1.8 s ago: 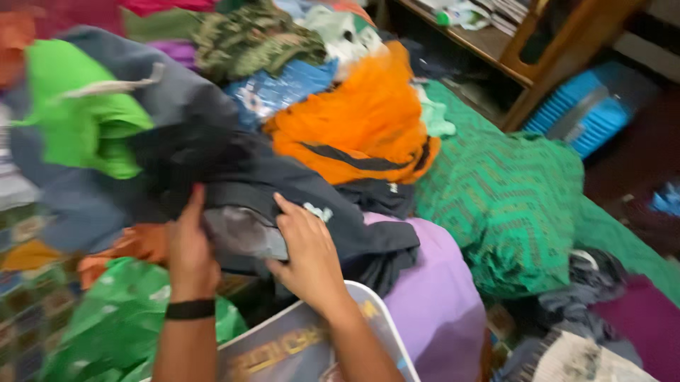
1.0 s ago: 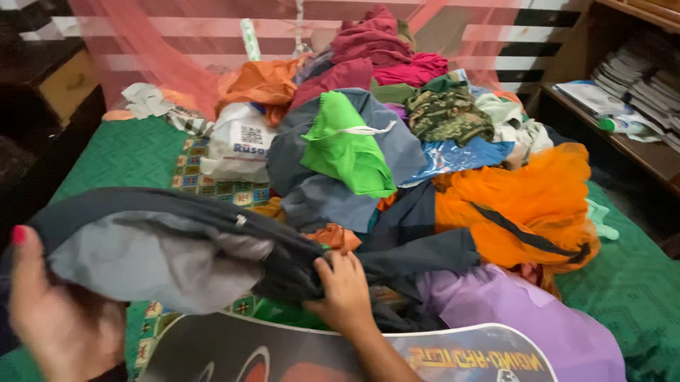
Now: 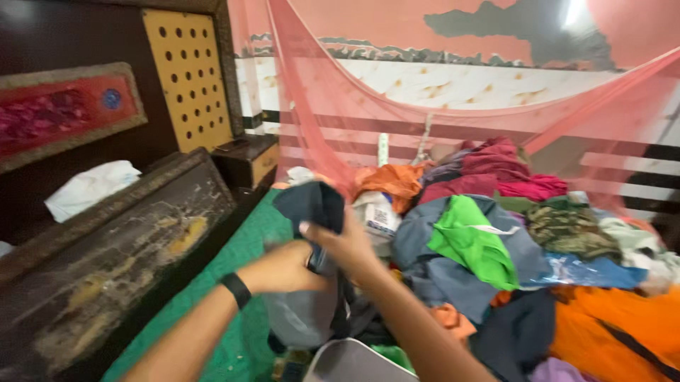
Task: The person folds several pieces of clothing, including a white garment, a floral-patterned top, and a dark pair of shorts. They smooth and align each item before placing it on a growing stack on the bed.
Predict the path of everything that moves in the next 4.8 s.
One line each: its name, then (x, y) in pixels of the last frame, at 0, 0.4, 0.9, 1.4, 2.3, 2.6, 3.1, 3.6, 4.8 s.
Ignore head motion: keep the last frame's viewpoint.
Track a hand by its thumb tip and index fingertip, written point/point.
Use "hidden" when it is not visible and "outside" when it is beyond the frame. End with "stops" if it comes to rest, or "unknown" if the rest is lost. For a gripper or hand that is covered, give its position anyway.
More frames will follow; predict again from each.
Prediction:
dark navy pants with grey pocket lining: (306, 271) (325, 314) (386, 310) (484, 298) (492, 320) (415, 304) (429, 249) (453, 230) (434, 252)
left hand: (325, 281)/(322, 269) (346, 277)/(349, 267) (383, 250)/(387, 236) (395, 318)/(390, 255) (401, 357)/(445, 350) (412, 218)/(416, 217) (400, 192)/(394, 169) (298, 211)/(290, 213) (420, 337)/(413, 329)
right hand: (311, 226)/(324, 213) (332, 249)/(333, 250) (399, 212)/(378, 211) (482, 194)/(479, 187) (521, 208)/(523, 220) (426, 238)/(443, 214) (497, 163)/(495, 151) (663, 145)/(630, 135) (548, 134)/(518, 129)

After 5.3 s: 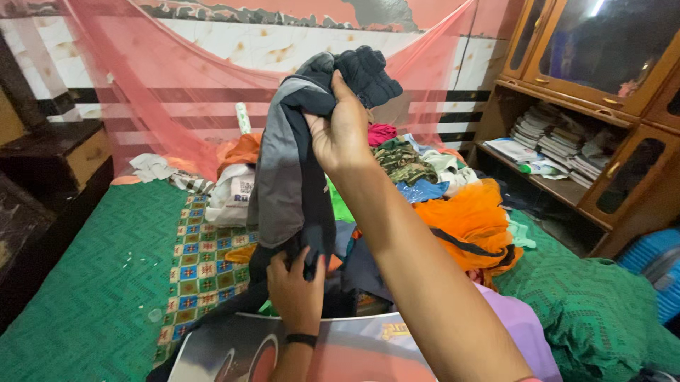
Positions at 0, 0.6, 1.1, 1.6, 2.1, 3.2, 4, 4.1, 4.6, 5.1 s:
dark navy pants with grey pocket lining: (297, 191) (294, 189) (361, 287) (321, 302) (323, 304) (329, 311) (321, 285) (319, 271) (337, 217) (323, 212)
left hand: (318, 259)/(304, 253) (287, 250)/(279, 252) (350, 266)/(346, 263) (333, 324)/(331, 298) (318, 308)/(316, 306) (316, 291)/(312, 288) (317, 290)/(299, 252) (291, 265)/(281, 242) (268, 230)/(278, 239) (239, 159)/(263, 153)
right hand: (341, 72)/(321, 68) (357, 73)/(340, 72) (361, 268)/(355, 282) (346, 311)/(346, 309) (348, 314)/(353, 318) (355, 328)/(358, 324) (334, 245)/(339, 254) (344, 215)/(350, 223) (393, 96)/(391, 98) (424, 99)/(423, 104)

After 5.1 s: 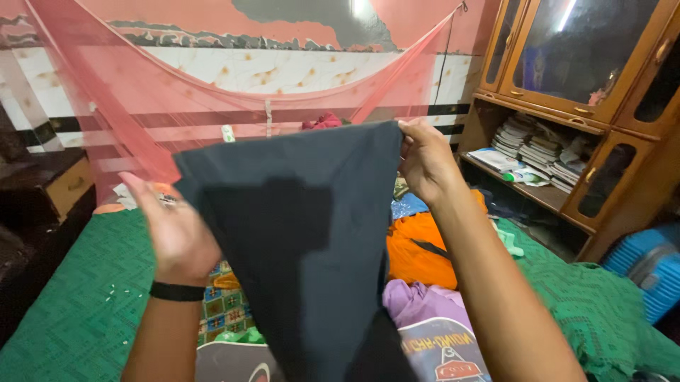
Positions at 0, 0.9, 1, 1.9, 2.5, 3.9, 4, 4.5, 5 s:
dark navy pants with grey pocket lining: (308, 239) (308, 263) (307, 254) (304, 305) (296, 381) outside outside outside outside
left hand: (222, 189)/(247, 182) (219, 199)/(165, 141) (225, 201)/(191, 136) (223, 229)/(210, 197) outside (206, 312)/(223, 301) (180, 308)/(198, 300) outside outside
right hand: (403, 125)/(403, 130) (397, 150)/(413, 138) (386, 158)/(415, 131) (367, 202)/(387, 183) outside (370, 348)/(364, 310) (368, 347)/(356, 312) outside outside

